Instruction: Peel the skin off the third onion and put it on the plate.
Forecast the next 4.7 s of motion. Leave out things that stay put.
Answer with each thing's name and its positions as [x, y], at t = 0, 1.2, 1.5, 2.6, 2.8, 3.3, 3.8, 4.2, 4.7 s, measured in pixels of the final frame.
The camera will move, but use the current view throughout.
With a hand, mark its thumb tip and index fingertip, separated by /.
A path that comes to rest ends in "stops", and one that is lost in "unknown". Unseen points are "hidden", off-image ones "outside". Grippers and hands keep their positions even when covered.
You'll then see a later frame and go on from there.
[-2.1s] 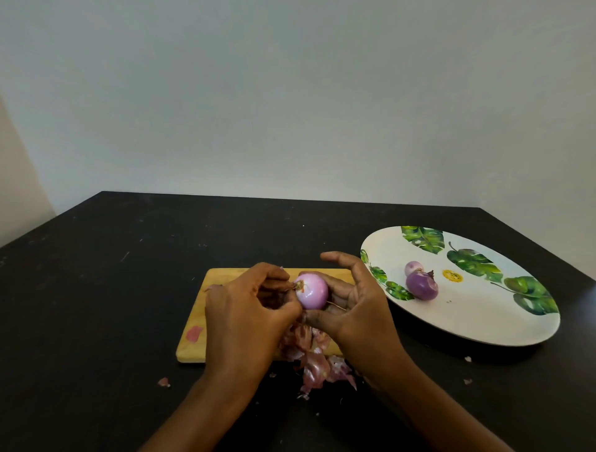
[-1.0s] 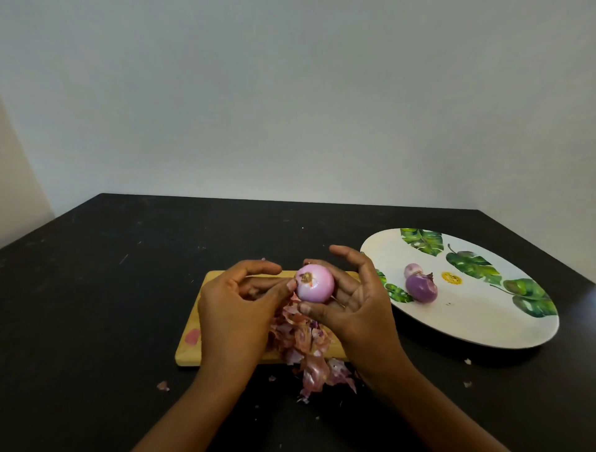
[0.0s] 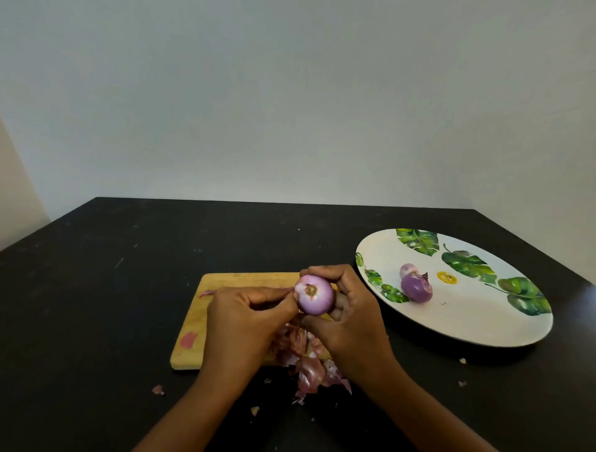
round purple onion: [315, 294] [304, 309] [286, 308] [259, 286] [256, 284] [282, 284] [282, 283] [442, 248] [445, 278]
left hand: [300, 297]/[302, 286] [306, 279]/[330, 285] [274, 265]/[296, 281] [246, 251]/[269, 261] [241, 250]/[271, 259] [267, 257]/[305, 264] [271, 259]/[302, 264] [245, 264]/[226, 242] [215, 297]/[181, 286]
right hand: [288, 312]/[304, 274] [302, 285]/[282, 282] [289, 289]/[269, 286] [333, 270]/[334, 264] [314, 299]/[317, 257] [297, 290]/[296, 282] [268, 315]/[280, 248] [417, 254]/[448, 232] [411, 249]/[431, 226]

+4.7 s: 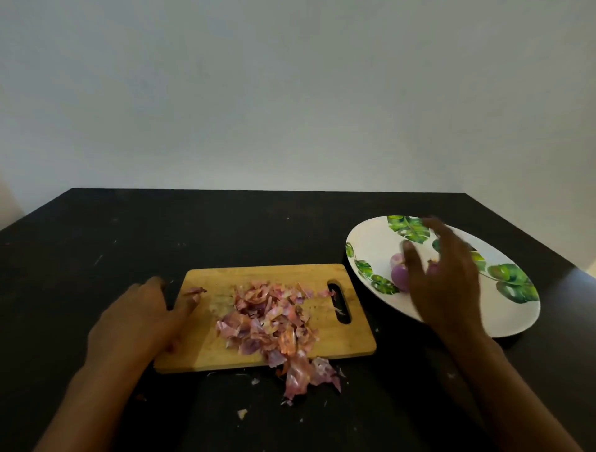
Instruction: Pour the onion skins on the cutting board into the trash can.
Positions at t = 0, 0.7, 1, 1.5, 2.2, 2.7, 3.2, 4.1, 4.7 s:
wooden cutting board: [265, 314] [265, 314] [265, 314] [265, 314] [273, 315] [288, 192] [349, 71] [539, 58] outside
pile of onion skins: [274, 324] [254, 306] [249, 298] [269, 293] [275, 292] [289, 166] [357, 39] [559, 26] outside
left hand: [200, 296]/[164, 284] [205, 300]/[185, 298] [204, 301]/[185, 298] [185, 291]/[150, 283] [197, 267]/[181, 299] [212, 131]/[183, 184] outside/[263, 59] outside/[445, 39] outside/[513, 43]
right hand: [402, 242]/[423, 218] [283, 345]/[255, 326] [269, 316]/[257, 302] [330, 277]/[334, 254] [343, 296]/[359, 287] [375, 161]/[373, 156] [453, 22]/[445, 28] outside outside

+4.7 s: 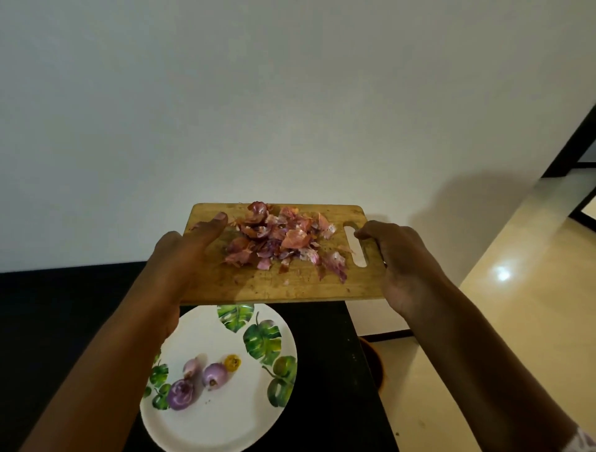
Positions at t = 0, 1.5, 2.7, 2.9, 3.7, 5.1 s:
wooden cutting board: [280, 252] [446, 251] [383, 361] [385, 363] [395, 355] [398, 347]
pile of onion skins: [281, 240] [446, 242] [379, 355] [379, 357] [352, 355] [355, 360]
left hand: [217, 211]/[204, 231] [411, 243]/[399, 241] [358, 352]/[344, 354] [364, 349]/[348, 347] [362, 355]/[353, 347] [395, 338]/[382, 329]
right hand: [355, 236]/[346, 236] [490, 232]/[482, 235] [408, 341]/[402, 349] [407, 341]/[401, 350] [413, 332]/[406, 340] [410, 324]/[404, 331]

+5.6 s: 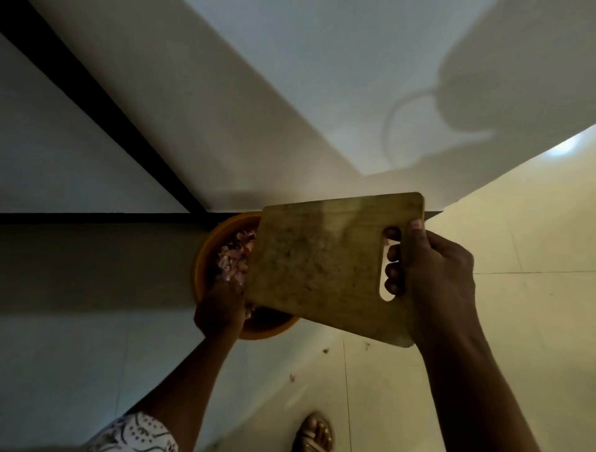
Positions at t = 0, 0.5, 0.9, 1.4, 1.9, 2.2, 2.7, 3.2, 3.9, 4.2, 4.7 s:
wooden cutting board: [332, 265] [421, 276] hidden hidden hidden hidden hidden hidden hidden hidden hidden
left hand: [233, 281]/[222, 289] [260, 265]/[247, 273] [280, 265]/[245, 258] unknown
right hand: [415, 218]/[384, 236] [556, 131]/[481, 190] unknown

